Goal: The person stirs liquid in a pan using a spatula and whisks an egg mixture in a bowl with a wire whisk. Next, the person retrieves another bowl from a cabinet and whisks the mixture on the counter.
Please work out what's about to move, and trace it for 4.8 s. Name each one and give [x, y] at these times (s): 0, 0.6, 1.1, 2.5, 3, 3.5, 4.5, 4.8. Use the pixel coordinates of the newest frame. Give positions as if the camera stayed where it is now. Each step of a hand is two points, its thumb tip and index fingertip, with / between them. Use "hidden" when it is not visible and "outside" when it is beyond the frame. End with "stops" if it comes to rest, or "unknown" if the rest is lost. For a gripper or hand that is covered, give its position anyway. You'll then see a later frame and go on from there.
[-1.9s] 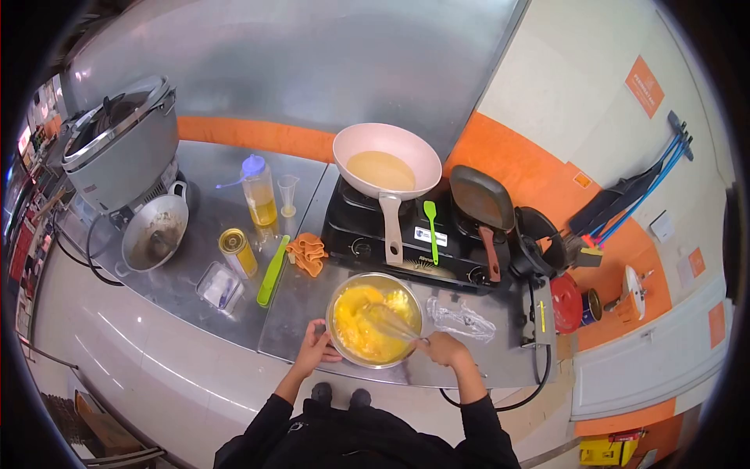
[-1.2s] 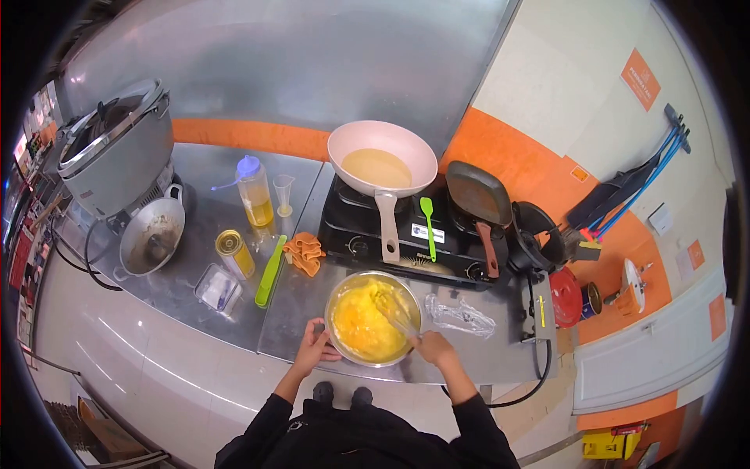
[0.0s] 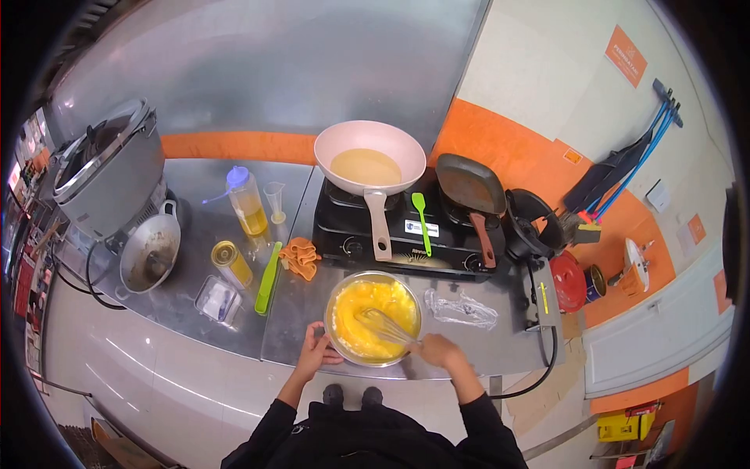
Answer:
metal wire whisk: [398, 334] [403, 334] [420, 341] [376, 348] [393, 328] [373, 353] [427, 336] [397, 359]
left hand: [328, 334]/[325, 326] [329, 334]/[325, 326] [315, 323]/[321, 322] stops
right hand: [405, 341]/[423, 349] [408, 347]/[426, 350] [431, 357]/[450, 355] [378, 356]/[398, 366] [390, 338]/[411, 352] [374, 363]/[394, 373] [423, 343]/[441, 341] [395, 368]/[412, 367]

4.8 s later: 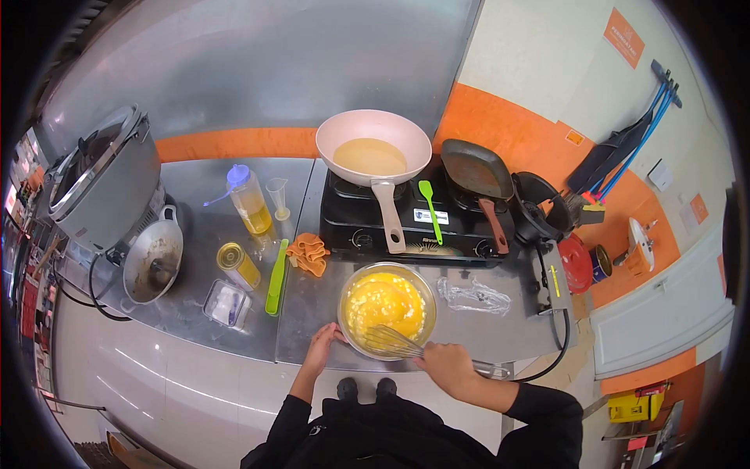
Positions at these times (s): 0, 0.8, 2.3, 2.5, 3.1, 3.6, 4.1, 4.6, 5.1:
metal wire whisk: [417, 353] [389, 312] [414, 324] [412, 322] [414, 317] [411, 321] [413, 326] [418, 322] [421, 315]
right hand: [416, 363]/[433, 360] [385, 325]/[406, 325] [420, 336]/[439, 343] [417, 333]/[437, 341] [416, 330]/[434, 337] [421, 330]/[439, 338] [421, 331]/[439, 342] stops

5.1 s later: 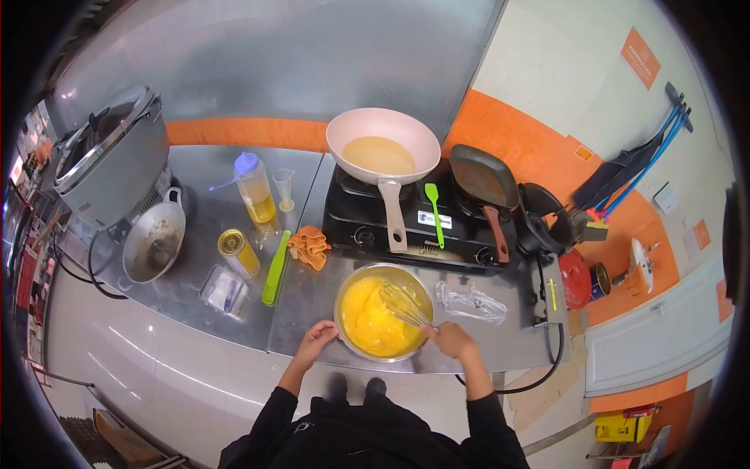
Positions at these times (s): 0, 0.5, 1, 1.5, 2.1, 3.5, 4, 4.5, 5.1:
metal wire whisk: [417, 317] [415, 322] [410, 329] [409, 329] [410, 325] [419, 325] [434, 309] [448, 312] [398, 349]
left hand: [335, 331]/[339, 329] [335, 332]/[338, 328] [336, 332]/[341, 329] [336, 332]/[340, 329] [336, 331]/[340, 330] [337, 333]/[341, 333] [335, 321]/[337, 318] [340, 313]/[339, 307] [337, 312]/[339, 308]
right hand: [420, 332]/[439, 346] [422, 333]/[441, 346] [423, 337]/[441, 351] [415, 338]/[433, 346] [418, 333]/[439, 342] [426, 337]/[446, 352] [434, 320]/[454, 312] [459, 317]/[463, 315] [400, 359]/[417, 362]

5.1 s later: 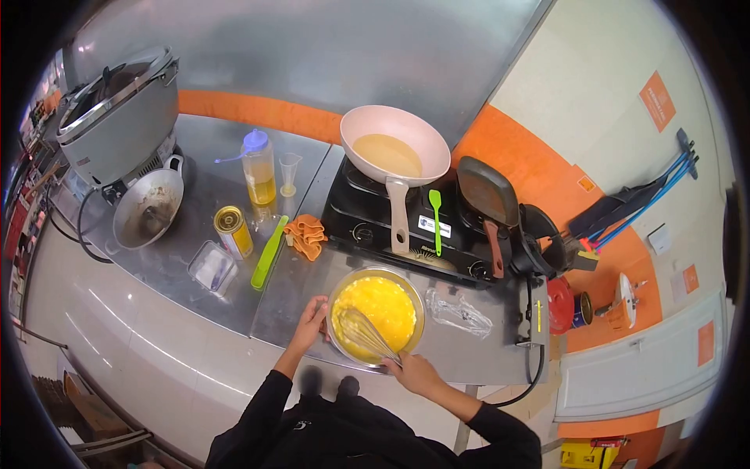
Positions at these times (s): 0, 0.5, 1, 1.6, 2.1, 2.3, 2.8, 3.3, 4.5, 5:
metal wire whisk: [384, 351] [376, 337] [406, 358] [389, 353] [390, 341] [391, 336] [395, 331] [401, 330] [405, 332] [411, 323]
left hand: [326, 305]/[328, 301] [326, 306]/[328, 300] [320, 304]/[327, 302] [322, 307]/[325, 309] [325, 309]/[328, 313] stops
right hand: [386, 361]/[402, 366] [375, 349]/[387, 360] [411, 377]/[423, 387] [388, 367]/[406, 370] [387, 354]/[405, 363] [388, 352]/[406, 363] [390, 343]/[408, 356] [396, 341]/[412, 353] [400, 340]/[419, 351] [414, 340]/[430, 349]

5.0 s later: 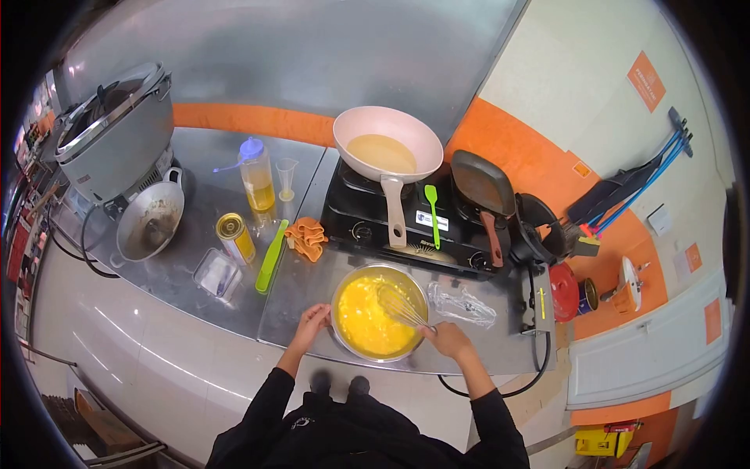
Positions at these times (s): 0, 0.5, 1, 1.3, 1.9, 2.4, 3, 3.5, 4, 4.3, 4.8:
metal wire whisk: [414, 317] [410, 320] [413, 324] [413, 325] [421, 320] [428, 286] [405, 339] [382, 327] [387, 345] [386, 343] [389, 351]
left hand: [326, 306]/[329, 314] [328, 307]/[331, 313] [328, 308]/[332, 314] [333, 318]/[333, 317] [339, 330]/[329, 321] [349, 338]/[335, 325] [340, 334]/[334, 325] [339, 335]/[336, 326] [323, 327]/[332, 323] [323, 330]/[331, 323] [324, 334]/[329, 322]
right hand: [418, 333]/[435, 341] [419, 328]/[436, 340] [418, 331]/[436, 349] [421, 330]/[439, 346] [436, 335]/[440, 322] [437, 301]/[439, 287] [416, 352]/[420, 340] [390, 344]/[396, 338] [395, 356]/[400, 353] [395, 356]/[394, 364] [402, 359]/[400, 372]

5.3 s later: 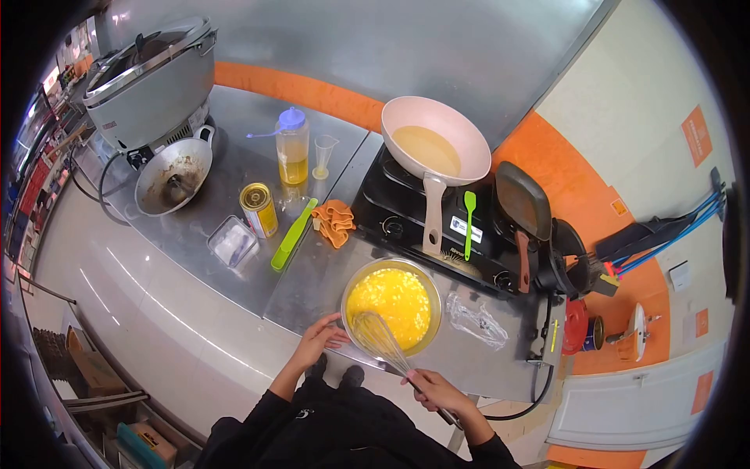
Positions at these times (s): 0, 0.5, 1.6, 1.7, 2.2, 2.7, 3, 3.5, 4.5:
metal wire whisk: [400, 362] [401, 358] [397, 357] [406, 349] [393, 350] [400, 333] [431, 301] [436, 353] [447, 335]
right hand: [412, 371]/[406, 384] [412, 370]/[409, 382] [409, 366]/[409, 378] [409, 363]/[409, 376] [405, 356]/[402, 371] [406, 340]/[408, 351] [441, 318]/[453, 312] [444, 363]/[451, 355] [456, 350]/[463, 342]

